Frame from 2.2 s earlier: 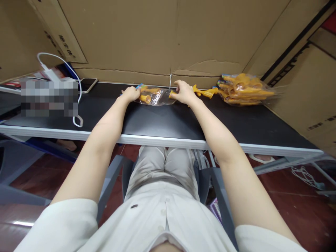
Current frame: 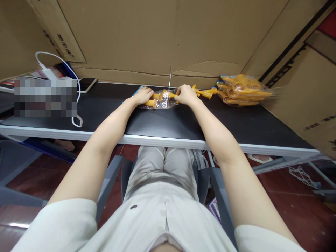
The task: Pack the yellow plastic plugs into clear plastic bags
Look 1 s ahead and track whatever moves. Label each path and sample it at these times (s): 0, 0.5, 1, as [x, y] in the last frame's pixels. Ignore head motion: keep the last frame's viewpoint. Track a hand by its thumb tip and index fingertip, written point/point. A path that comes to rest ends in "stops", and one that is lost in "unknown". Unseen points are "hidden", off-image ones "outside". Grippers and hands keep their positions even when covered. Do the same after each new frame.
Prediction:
yellow plastic plug: [166, 95] [161, 94] [155, 93]
right hand: [174, 98]/[175, 96] [170, 100]/[167, 96] [170, 100]/[165, 96]

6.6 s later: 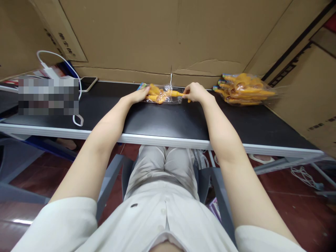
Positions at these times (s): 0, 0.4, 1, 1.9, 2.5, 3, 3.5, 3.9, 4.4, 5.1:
clear plastic bag: [162, 94] [164, 98] [167, 99] [160, 96] [160, 95] [160, 99] [168, 107] [167, 106] [163, 107] [163, 108]
yellow plastic plug: [177, 94] [171, 96] [169, 97] hidden hidden hidden hidden hidden hidden hidden
left hand: [150, 87]/[151, 88] [157, 84]/[159, 85] [164, 88]/[163, 88] [152, 88]/[151, 84] [149, 92]/[153, 86] [151, 88]/[151, 85] [152, 90]/[150, 92] [153, 93]/[151, 91] [151, 95]/[150, 90] [148, 97]/[150, 97]
right hand: [183, 98]/[183, 98] [174, 102]/[176, 99] [167, 100]/[171, 99] [166, 105]/[167, 98] [170, 91]/[173, 93] [183, 90]/[183, 88] [181, 93]/[181, 91] [182, 94]/[182, 92] [180, 95]/[179, 92] [178, 93]/[179, 97]

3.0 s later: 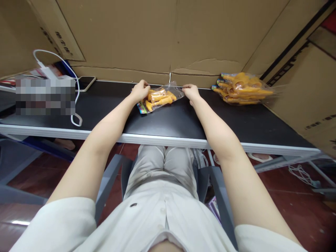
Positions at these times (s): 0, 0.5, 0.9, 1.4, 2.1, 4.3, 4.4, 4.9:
clear plastic bag: [159, 99] [167, 107] [166, 106] [162, 106] [162, 108] [263, 75] [262, 76] [254, 77]
left hand: [149, 87]/[150, 85] [151, 89]/[149, 91] [151, 93]/[150, 91] [149, 95]/[149, 90] [146, 96]/[149, 97] [152, 89]/[155, 84] stops
right hand: [182, 90]/[181, 87] [180, 92]/[180, 90] [181, 94]/[181, 91] [179, 95]/[178, 92] [177, 92]/[178, 97] [258, 70]/[245, 65] [251, 69]/[247, 62] [208, 78]/[216, 62]

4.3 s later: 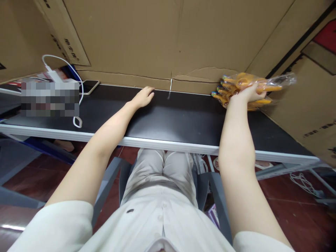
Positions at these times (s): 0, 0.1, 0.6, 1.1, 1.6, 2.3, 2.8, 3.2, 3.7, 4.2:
clear plastic bag: [260, 84] [259, 85] [251, 85] stops
left hand: [153, 94]/[156, 90] [153, 94]/[156, 89] [152, 96]/[154, 90] [125, 89]/[120, 83] [90, 96]/[71, 88] [114, 80]/[107, 72] unknown
right hand: [255, 79]/[243, 74] [248, 78]/[245, 71] [208, 85]/[215, 71] [189, 101]/[191, 99] [189, 101]/[191, 103] [189, 104]/[190, 102] [190, 105]/[190, 101] [190, 105]/[190, 101] [190, 105]/[190, 101] [209, 80]/[203, 85]

